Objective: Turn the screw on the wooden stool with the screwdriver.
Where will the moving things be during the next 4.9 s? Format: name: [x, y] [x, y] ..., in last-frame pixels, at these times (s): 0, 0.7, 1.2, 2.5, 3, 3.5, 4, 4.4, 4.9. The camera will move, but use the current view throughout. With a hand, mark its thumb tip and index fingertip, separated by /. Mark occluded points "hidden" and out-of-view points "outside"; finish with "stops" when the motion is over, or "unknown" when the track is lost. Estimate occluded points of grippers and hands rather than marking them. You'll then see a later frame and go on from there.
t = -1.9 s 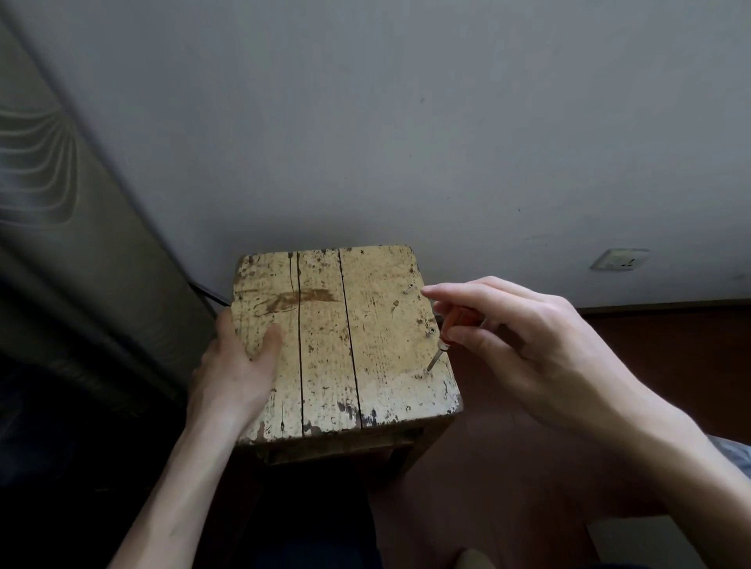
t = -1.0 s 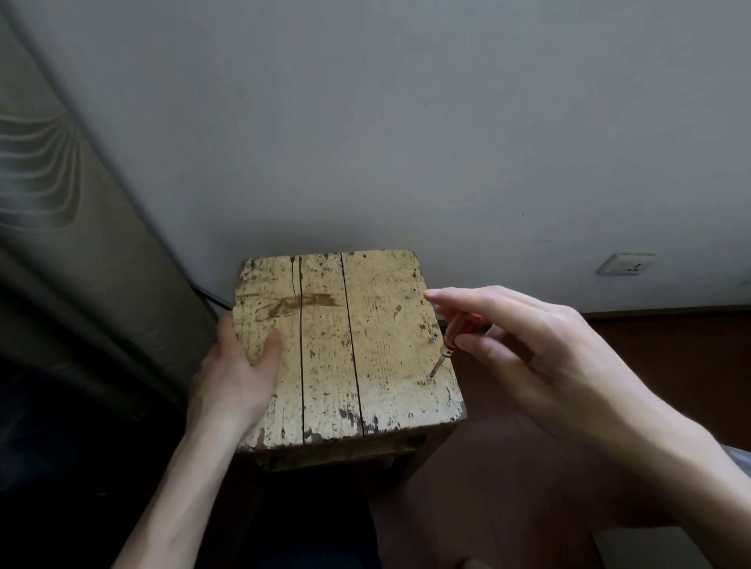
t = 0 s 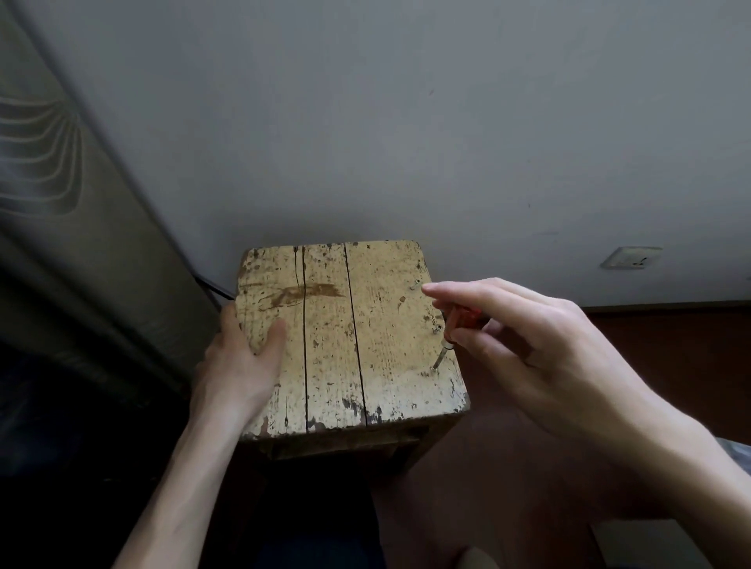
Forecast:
right hand: [461, 333]/[432, 290] [466, 329]/[445, 275] [451, 333]/[453, 306] [441, 321]/[430, 280] [460, 325]/[438, 289] [436, 330]/[442, 285] [456, 331]/[426, 297] [428, 332]/[453, 306] [457, 332]/[435, 302]

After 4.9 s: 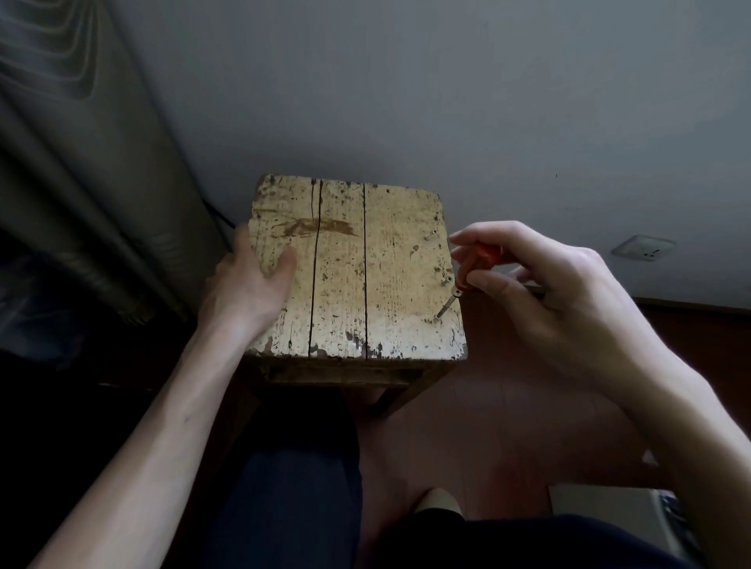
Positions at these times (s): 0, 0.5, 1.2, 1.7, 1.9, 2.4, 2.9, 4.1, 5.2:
red-handled screwdriver: [465, 277] [476, 273] [462, 276] [474, 274] [467, 279] [468, 272] [459, 279] [445, 294] [463, 276]
right hand: [477, 275]/[459, 242] [461, 254]/[496, 233] [450, 266]/[473, 248] [486, 267]/[469, 217] [477, 274]/[458, 240] [452, 253]/[472, 227] [466, 279]/[455, 242] [446, 277]/[472, 277] [449, 274]/[491, 261]

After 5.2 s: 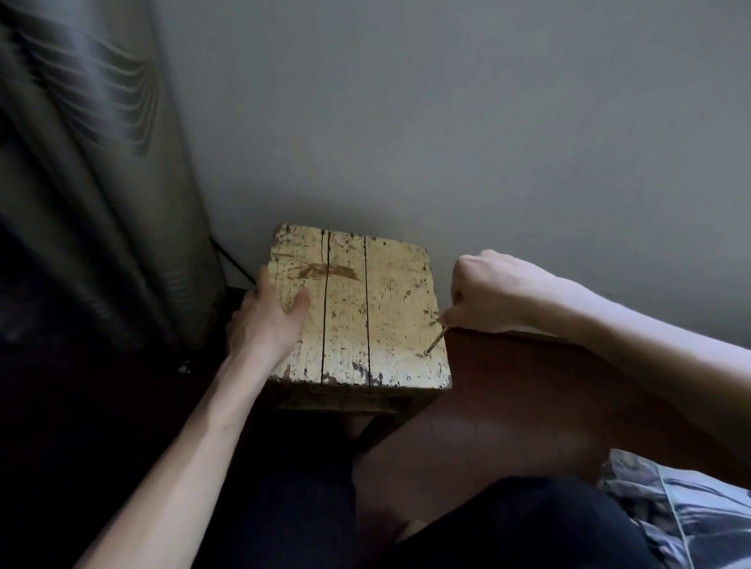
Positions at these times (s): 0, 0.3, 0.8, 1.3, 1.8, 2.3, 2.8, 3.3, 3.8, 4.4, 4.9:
right hand: [442, 318]/[475, 310] [457, 319]/[457, 307] [441, 317]/[473, 309] [440, 318]/[446, 301] [437, 304]/[467, 297] [441, 320]/[446, 301] [446, 316]/[479, 311] [437, 324]/[447, 308] [441, 309]/[480, 312] [439, 311]/[459, 306] [445, 322]/[445, 312]

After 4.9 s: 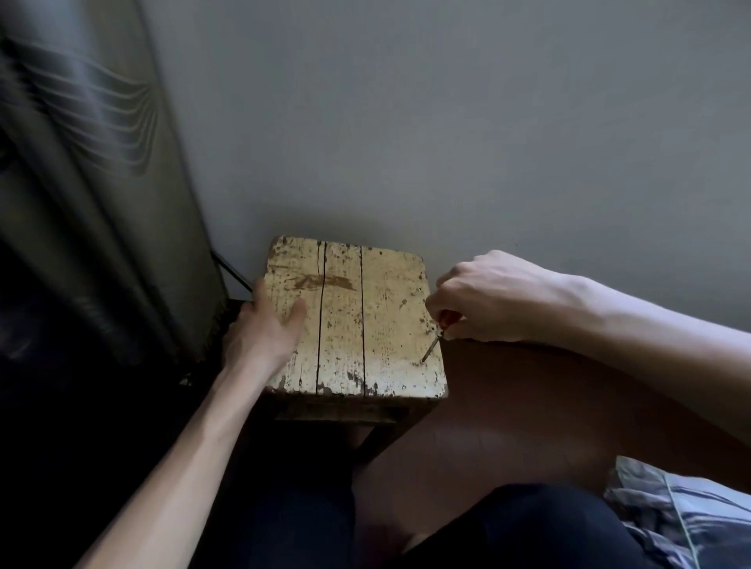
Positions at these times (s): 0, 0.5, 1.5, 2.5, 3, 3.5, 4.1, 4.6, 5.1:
red-handled screwdriver: [446, 323] [447, 328] [434, 330] [448, 325] [436, 329] [454, 323] [440, 330] [466, 311] [483, 308]
right hand: [437, 331]/[438, 321] [440, 326]/[462, 318] [432, 317]/[458, 309] [440, 324]/[462, 316] [427, 340]/[442, 326] [451, 328]/[453, 319] [430, 336]/[461, 319] [462, 308]/[485, 306] [470, 306]/[483, 304]

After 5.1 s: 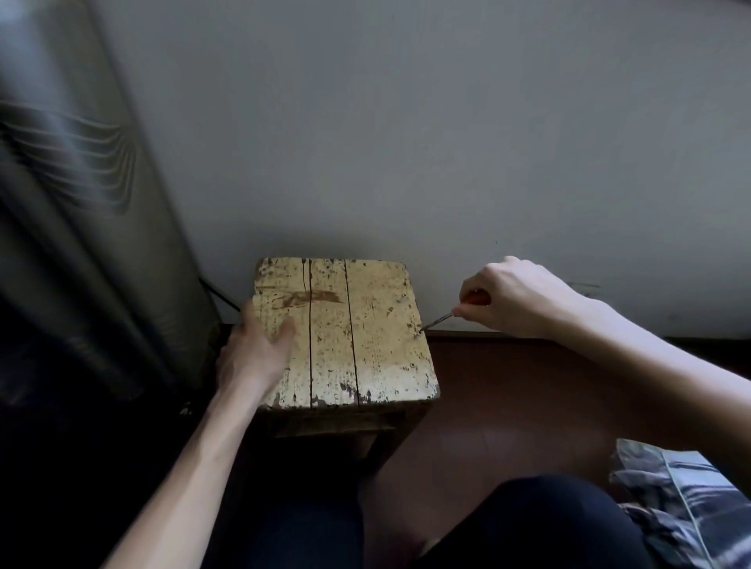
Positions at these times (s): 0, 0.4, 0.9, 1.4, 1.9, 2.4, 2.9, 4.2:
red-handled screwdriver: [462, 307] [462, 310] [443, 303] [442, 303] [452, 303] [449, 306] [448, 296] [449, 299]
right hand: [449, 306]/[462, 304] [449, 308]/[460, 304] [446, 293]/[435, 289] [435, 295]/[454, 292] [454, 304]/[454, 290] [437, 301]/[467, 297] [443, 292]/[450, 283] [431, 289]/[469, 290]

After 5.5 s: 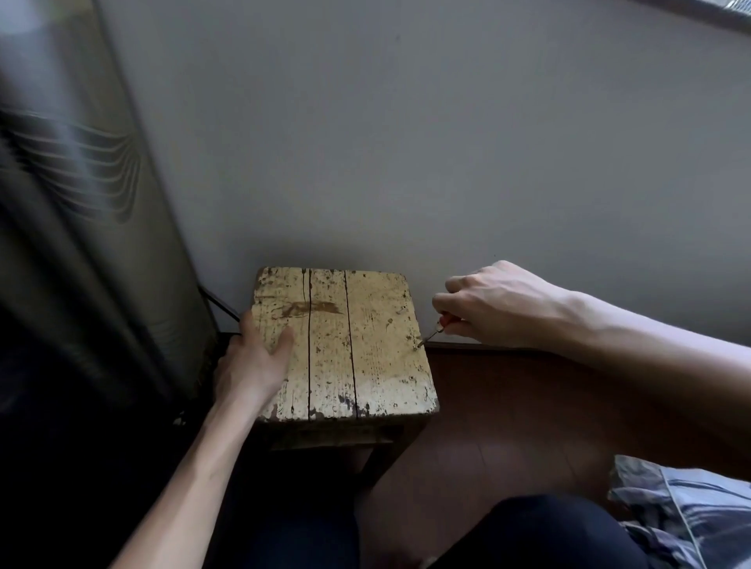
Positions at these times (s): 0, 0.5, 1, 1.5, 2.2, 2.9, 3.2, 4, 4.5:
right hand: [435, 319]/[445, 311] [436, 309]/[462, 311] [435, 329]/[445, 319] [438, 319]/[471, 320] [430, 327]/[441, 319] [442, 313]/[447, 316] [434, 327]/[447, 320] [438, 329]/[450, 318] [439, 318]/[466, 317]

